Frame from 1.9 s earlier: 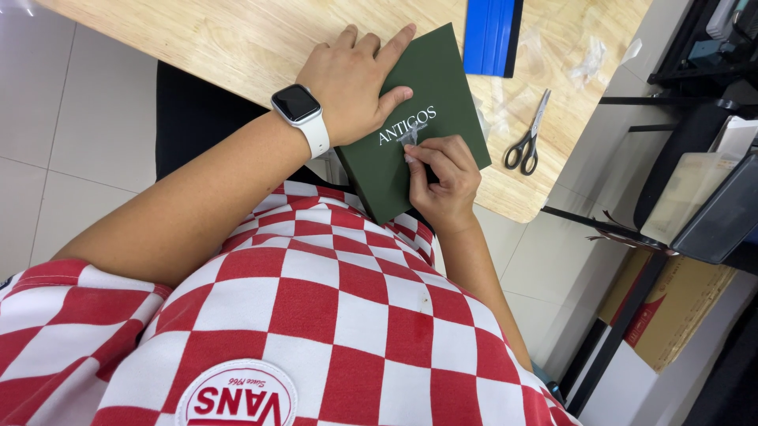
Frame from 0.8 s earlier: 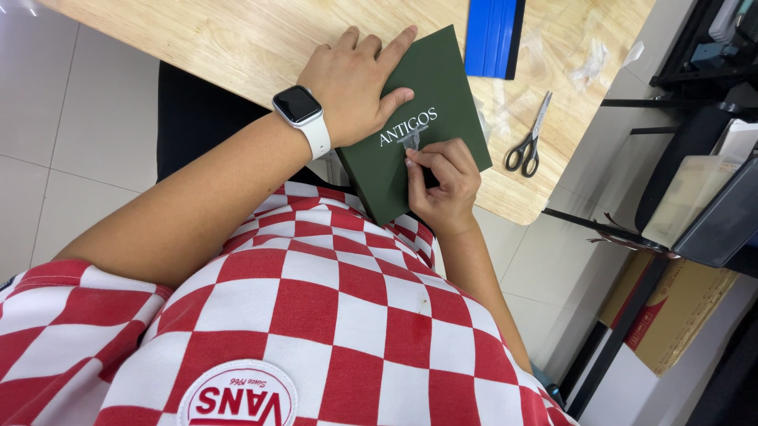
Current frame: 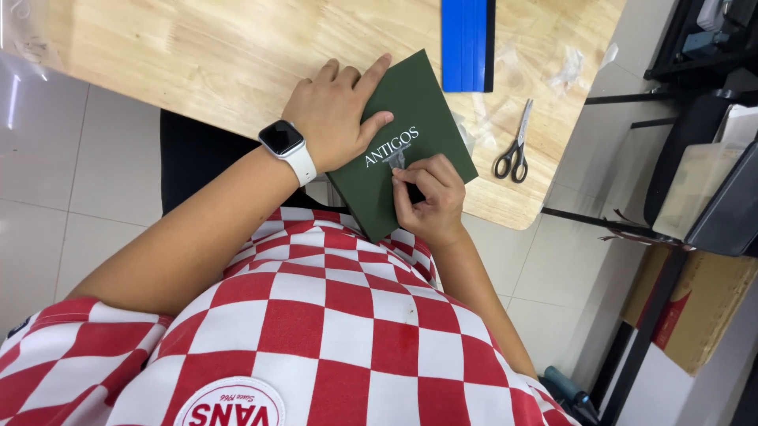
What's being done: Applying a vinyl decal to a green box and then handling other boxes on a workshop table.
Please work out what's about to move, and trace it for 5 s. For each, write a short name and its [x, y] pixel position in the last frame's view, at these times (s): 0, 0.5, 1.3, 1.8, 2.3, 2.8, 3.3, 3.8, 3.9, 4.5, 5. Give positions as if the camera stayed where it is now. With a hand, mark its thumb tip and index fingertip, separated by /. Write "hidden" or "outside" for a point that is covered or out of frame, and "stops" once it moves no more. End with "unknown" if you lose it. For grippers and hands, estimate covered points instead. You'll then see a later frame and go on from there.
left hand: [391, 114]/[387, 54] [390, 113]/[386, 55] [391, 113]/[386, 55] [390, 113]/[386, 55] [390, 113]/[386, 55] [391, 114]/[386, 55] [390, 114]/[386, 54] [390, 131]/[395, 81] [387, 160]/[390, 125] [398, 153]/[388, 150] [391, 148]/[383, 151]
right hand: [399, 171]/[398, 177] [401, 172]/[399, 177] [401, 174]/[400, 179] [403, 175]/[401, 180] [405, 178]/[403, 183] [405, 178]/[405, 184] [408, 180]/[406, 184] [410, 167]/[409, 165] [413, 164]/[409, 162] [412, 160]/[410, 160] [417, 158]/[412, 158]

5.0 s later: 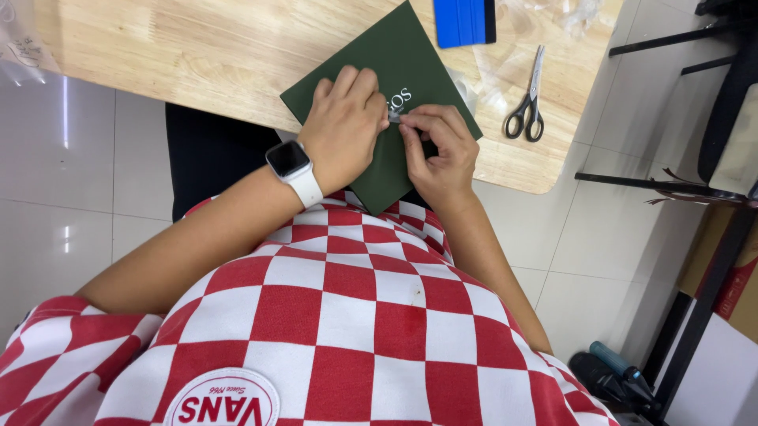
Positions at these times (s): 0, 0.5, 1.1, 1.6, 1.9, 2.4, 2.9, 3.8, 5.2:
small piece of clear transfer tape: [394, 117] [394, 111] [391, 113] [392, 112] [393, 114] [393, 113] [401, 103] stops
left hand: [384, 115]/[376, 119] [384, 110]/[377, 115] [383, 128]/[378, 112] [383, 119]/[372, 119] [379, 116]/[371, 115] [371, 118]/[369, 112] [394, 95]/[387, 105] [369, 93]/[358, 49] [370, 93]/[357, 48]
right hand: [408, 121]/[402, 121] [408, 114]/[399, 112] [408, 111]/[399, 109] [410, 109]/[401, 107] [409, 110]/[401, 109] [409, 111]/[400, 109] [386, 110]/[400, 109] [397, 110]/[397, 115] [402, 109]/[407, 108]

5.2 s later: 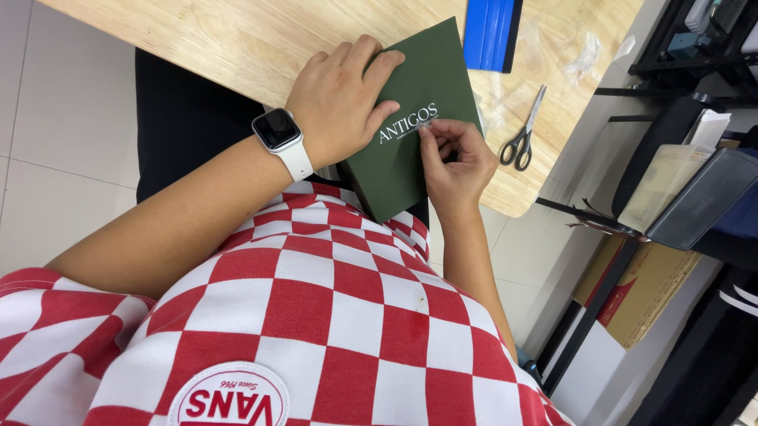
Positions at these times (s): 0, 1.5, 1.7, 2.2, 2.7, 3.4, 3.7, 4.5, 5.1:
small piece of clear transfer tape: [423, 124] [432, 117] [434, 116] [437, 113] [441, 113] [447, 111] [450, 111] [453, 105] [576, 131]
left hand: [397, 104]/[396, 57] [396, 104]/[396, 58] [396, 105]/[396, 56] [396, 105]/[395, 56] [395, 105]/[396, 57] [396, 104]/[396, 57] [396, 105]/[397, 55] [394, 102]/[396, 56] [413, 186]/[431, 116]
right hand: [427, 127]/[432, 128] [432, 120]/[439, 118] [434, 119]/[440, 117] [437, 118]/[444, 116] [441, 116]/[447, 116] [449, 114]/[451, 114] [451, 114]/[454, 114] [469, 106]/[472, 105] [578, 136]/[576, 131]

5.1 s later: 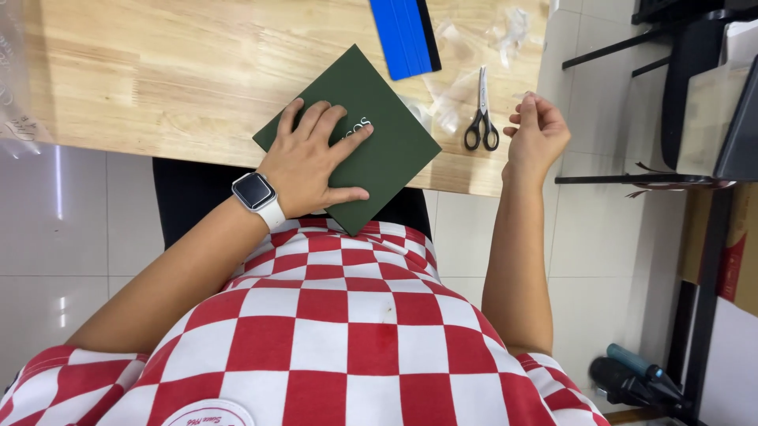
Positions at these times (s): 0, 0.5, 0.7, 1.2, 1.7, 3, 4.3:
small piece of clear transfer tape: [526, 97] [557, 81] [545, 63] [515, 21] hidden hidden hidden
left hand: [369, 195]/[365, 131] [366, 193]/[364, 131] [364, 191]/[358, 131] [364, 189]/[346, 127] [363, 189]/[348, 109] [366, 187]/[333, 77] [314, 131]/[302, 61]
right hand: [529, 101]/[526, 97] [558, 82]/[566, 79] [570, 31]/[569, 28] [517, 35]/[512, 50] [516, 35]/[535, 26] [379, 149]/[352, 123] [401, 118]/[422, 68]

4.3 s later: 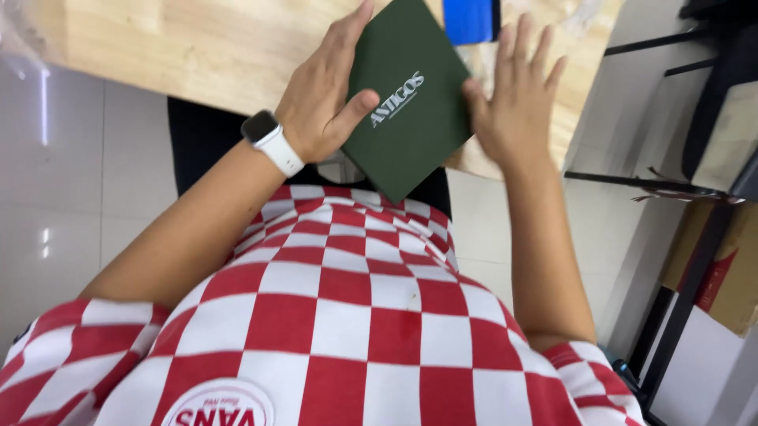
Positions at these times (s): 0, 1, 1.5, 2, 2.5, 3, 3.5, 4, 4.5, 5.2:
left hand: [377, 96]/[373, 12] [383, 90]/[390, 38] stops
right hand: [457, 93]/[490, 39] [444, 114]/[425, 87] [440, 123]/[416, 106] [441, 119]/[418, 97] [439, 114]/[419, 84] [440, 113]/[414, 87] [444, 106]/[419, 83] [443, 109]/[417, 87] [422, 96]/[442, 77] [415, 94]/[443, 75]

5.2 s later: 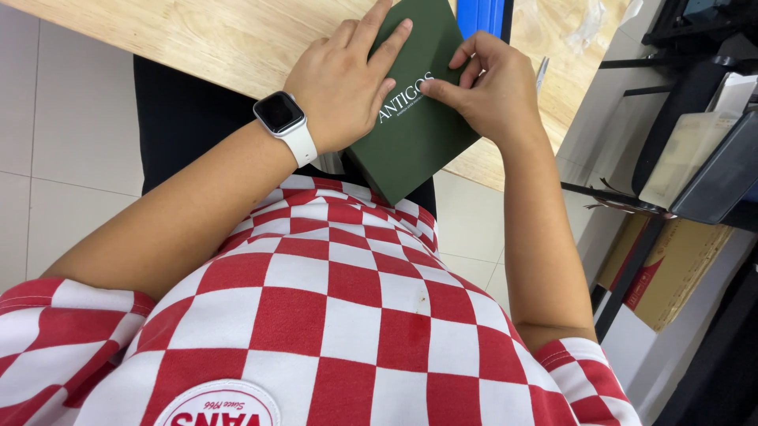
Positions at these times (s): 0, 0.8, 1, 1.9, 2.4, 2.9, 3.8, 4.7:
left hand: [393, 81]/[406, 23] [394, 81]/[407, 24] [394, 81]/[408, 24] [393, 80]/[407, 23] [394, 79]/[408, 22] [392, 80]/[407, 22] [377, 69]/[407, 22] [378, 70]/[411, 27]
right hand: [425, 89]/[456, 73] [427, 88]/[458, 74] [431, 87]/[459, 74] [438, 94]/[460, 70] [428, 96]/[461, 71] [433, 100]/[461, 71] [405, 165]/[413, 104] [372, 186]/[400, 113]

